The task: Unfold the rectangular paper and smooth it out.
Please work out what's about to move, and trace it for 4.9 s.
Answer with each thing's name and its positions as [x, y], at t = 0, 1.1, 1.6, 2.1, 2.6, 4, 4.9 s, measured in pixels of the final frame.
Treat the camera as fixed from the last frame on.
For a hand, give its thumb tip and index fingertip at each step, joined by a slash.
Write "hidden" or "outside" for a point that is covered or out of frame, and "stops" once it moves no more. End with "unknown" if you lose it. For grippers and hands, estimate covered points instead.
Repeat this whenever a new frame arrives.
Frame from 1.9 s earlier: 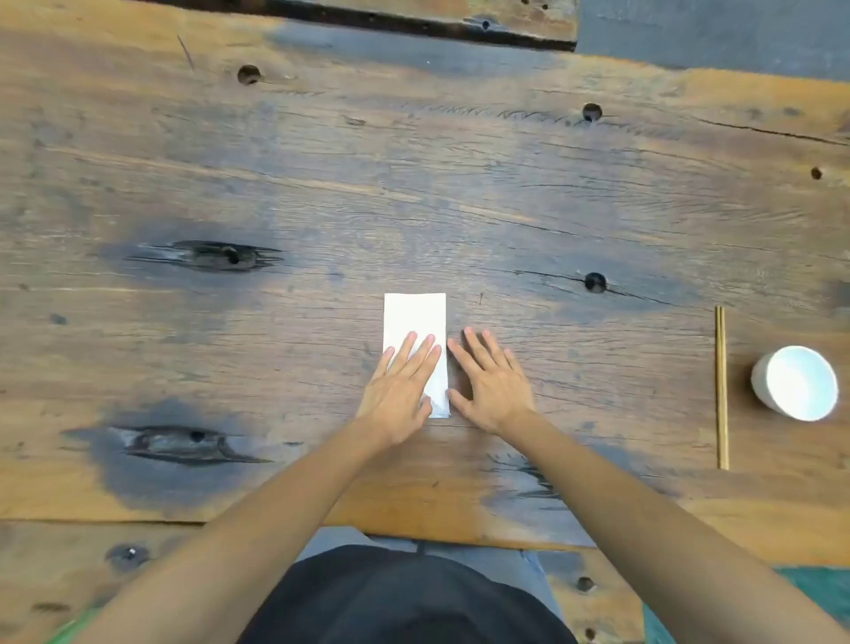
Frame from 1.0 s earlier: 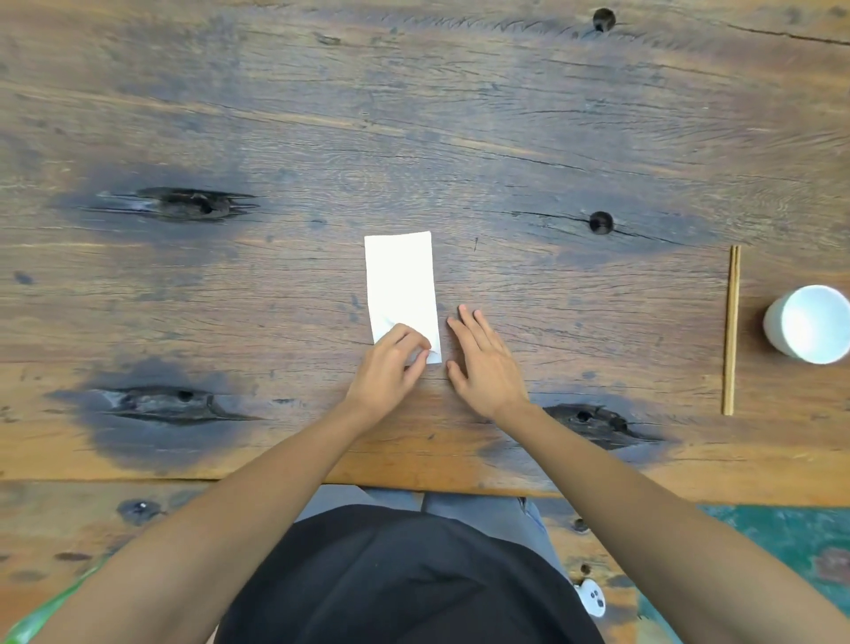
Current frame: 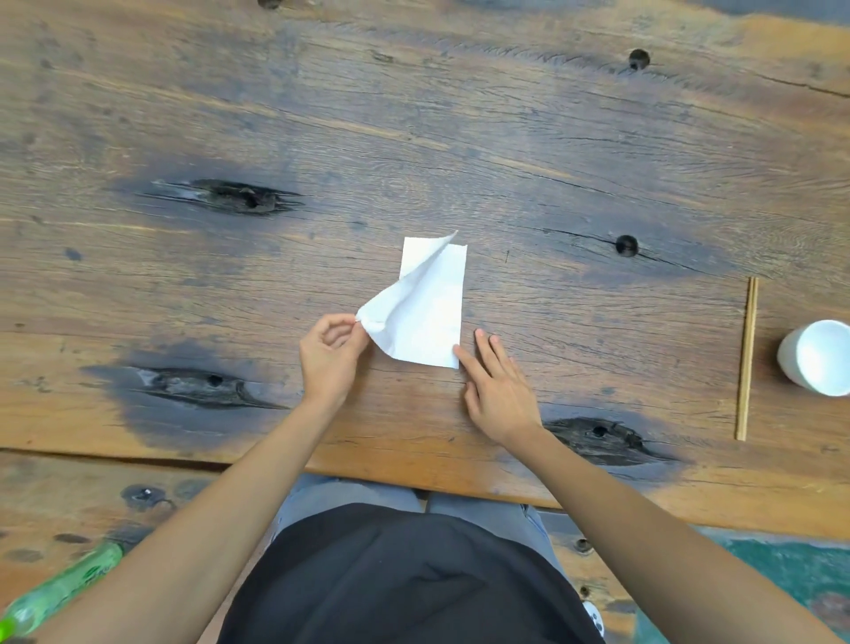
white sheet of paper: [420, 305] [399, 299] [434, 303] stops
left hand: [368, 322]/[360, 321] [385, 329]/[384, 284] [434, 328]/[435, 284] [427, 307]/[425, 264] [429, 305]/[418, 263] [430, 315]/[414, 263] [386, 303]/[373, 268]
right hand: [473, 382]/[460, 345] [467, 382]/[459, 347] [513, 361]/[509, 338] [456, 302]/[470, 263] [465, 299]/[478, 262] [442, 306]/[467, 261] [487, 321]/[491, 285]

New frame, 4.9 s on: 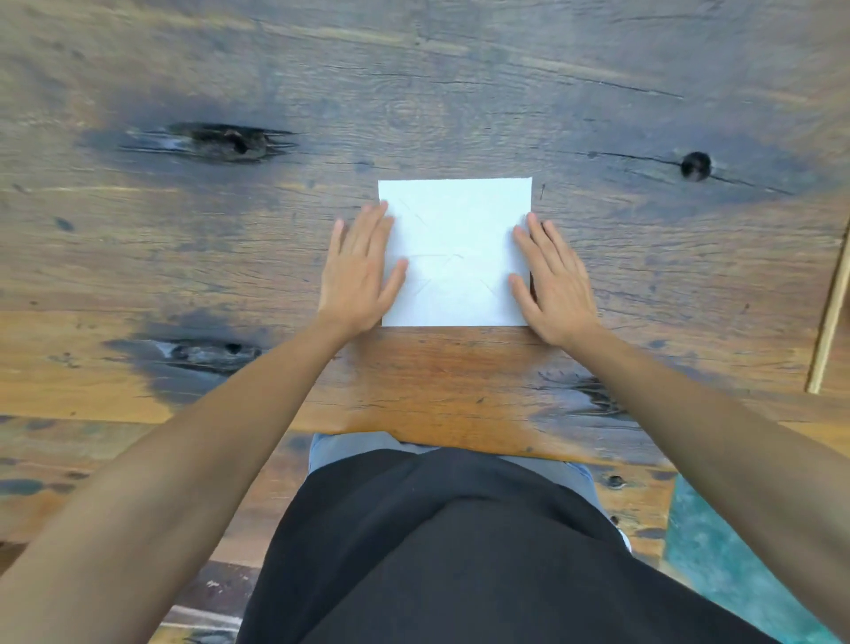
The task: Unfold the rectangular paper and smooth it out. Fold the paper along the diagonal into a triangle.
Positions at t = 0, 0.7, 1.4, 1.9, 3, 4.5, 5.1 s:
white sheet of paper: [456, 252] [456, 254] [481, 264] [489, 265] [487, 275] [485, 285] [490, 274]
left hand: [401, 259]/[384, 217] [403, 202]/[389, 192] [434, 248]/[444, 230] [499, 298]/[510, 275] [513, 324]/[510, 315] [411, 363]/[424, 311] [469, 360]/[501, 312]
right hand: [518, 273]/[523, 228] [527, 329]/[513, 303] [520, 331]/[511, 302] [528, 345]/[527, 304] [535, 363]/[536, 323] [522, 358]/[536, 318] [482, 310]/[468, 263]

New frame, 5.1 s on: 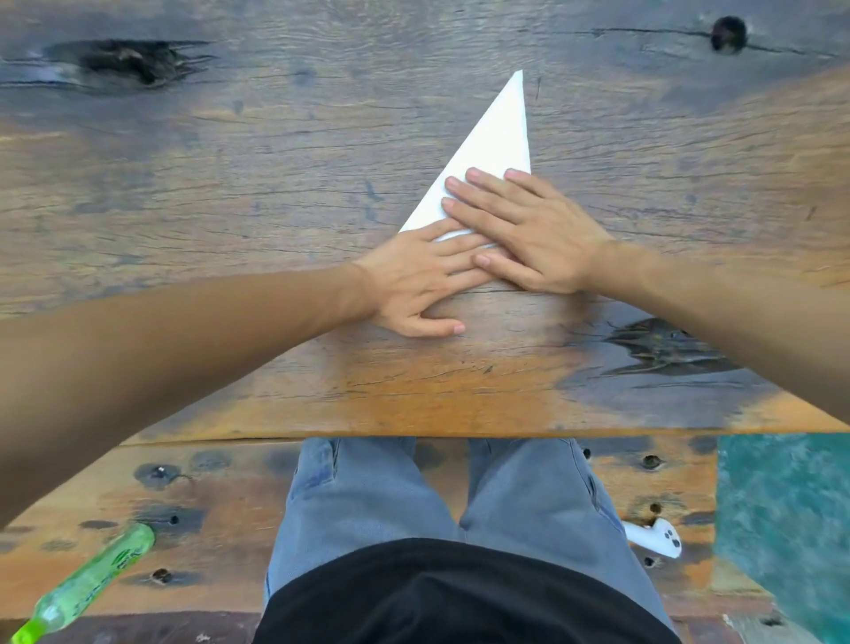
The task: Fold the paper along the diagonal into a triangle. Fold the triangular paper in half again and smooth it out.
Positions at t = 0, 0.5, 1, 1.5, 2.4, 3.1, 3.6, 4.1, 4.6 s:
white sheet of paper: [481, 193] [481, 193] [481, 193] [481, 193] [470, 208] [461, 220] [417, 239] [434, 236] [440, 239]
left hand: [468, 318]/[502, 253] [466, 320]/[510, 251] [464, 320]/[510, 249] [463, 318]/[509, 250] [361, 262]/[354, 211] [375, 278]/[350, 215] [377, 282]/[349, 213] [378, 287]/[350, 214] [377, 278]/[350, 212]
right hand: [477, 249]/[453, 192] [490, 216]/[457, 164] [538, 130]/[514, 72] [540, 128]/[517, 70] [509, 156]/[497, 83] [525, 148]/[502, 79] [449, 238]/[435, 185] [390, 277]/[382, 251] [396, 288]/[380, 264]

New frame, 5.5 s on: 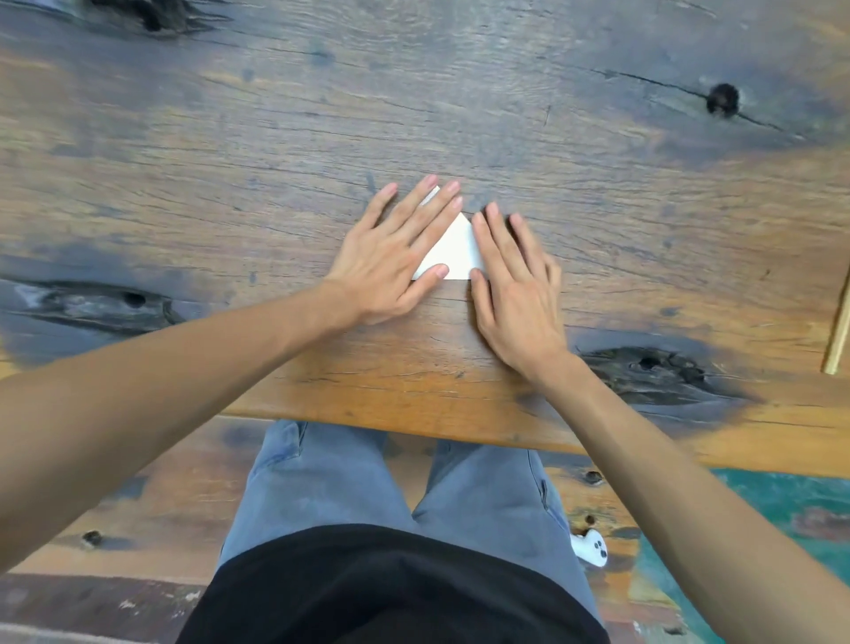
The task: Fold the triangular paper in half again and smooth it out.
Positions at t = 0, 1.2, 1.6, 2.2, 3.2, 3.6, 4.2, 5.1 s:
left hand: [446, 263]/[452, 196] [435, 246]/[430, 172] [435, 248]/[429, 172] [396, 278]/[391, 209] [432, 253]/[424, 184] [433, 254]/[425, 185] [430, 254]/[420, 185] [350, 326]/[345, 262]
right hand: [480, 269]/[485, 217] [468, 262]/[472, 209] [532, 316]/[536, 267] [441, 232]/[435, 181] [444, 236]/[446, 179] [502, 286]/[505, 233] [445, 223]/[437, 175] [432, 245]/[438, 188]

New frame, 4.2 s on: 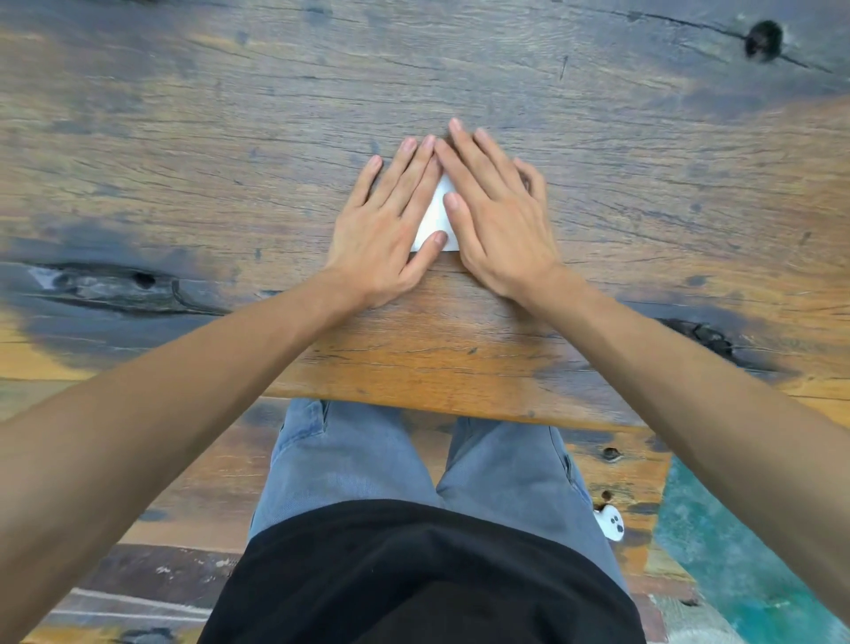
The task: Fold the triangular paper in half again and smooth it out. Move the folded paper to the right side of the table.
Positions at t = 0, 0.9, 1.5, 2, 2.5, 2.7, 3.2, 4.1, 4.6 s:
white sheet of paper: [437, 218] [437, 218] [437, 218] [441, 215] [442, 217] [443, 221] [471, 194] [736, 184] [824, 218]
left hand: [440, 225]/[428, 151] [359, 302]/[352, 236] [359, 300]/[358, 240] [407, 230]/[401, 189] [423, 219]/[408, 170] [427, 217]/[415, 166] [447, 171]/[436, 170] [742, 115]/[739, 107] [847, 149]/[834, 137]
right hand: [455, 191]/[446, 139] [442, 215]/[447, 153] [472, 298]/[481, 241] [476, 236]/[502, 165] [455, 207]/[469, 166] [451, 203]/[460, 189] [494, 169]/[495, 155] [786, 205]/[781, 215] outside

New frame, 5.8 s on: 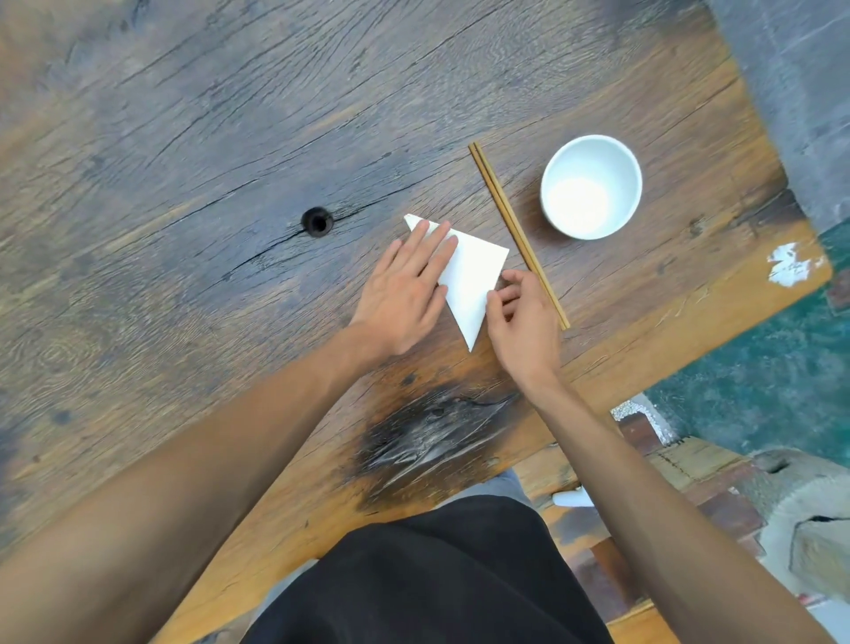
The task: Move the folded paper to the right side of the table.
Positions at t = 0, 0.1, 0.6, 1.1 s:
left hand: [443, 283]/[447, 236] [441, 282]/[441, 230] [442, 284]/[419, 222] [365, 277]/[327, 204]
right hand: [494, 292]/[506, 277] [485, 293]/[502, 267] [465, 309]/[497, 261] [457, 312]/[493, 258]

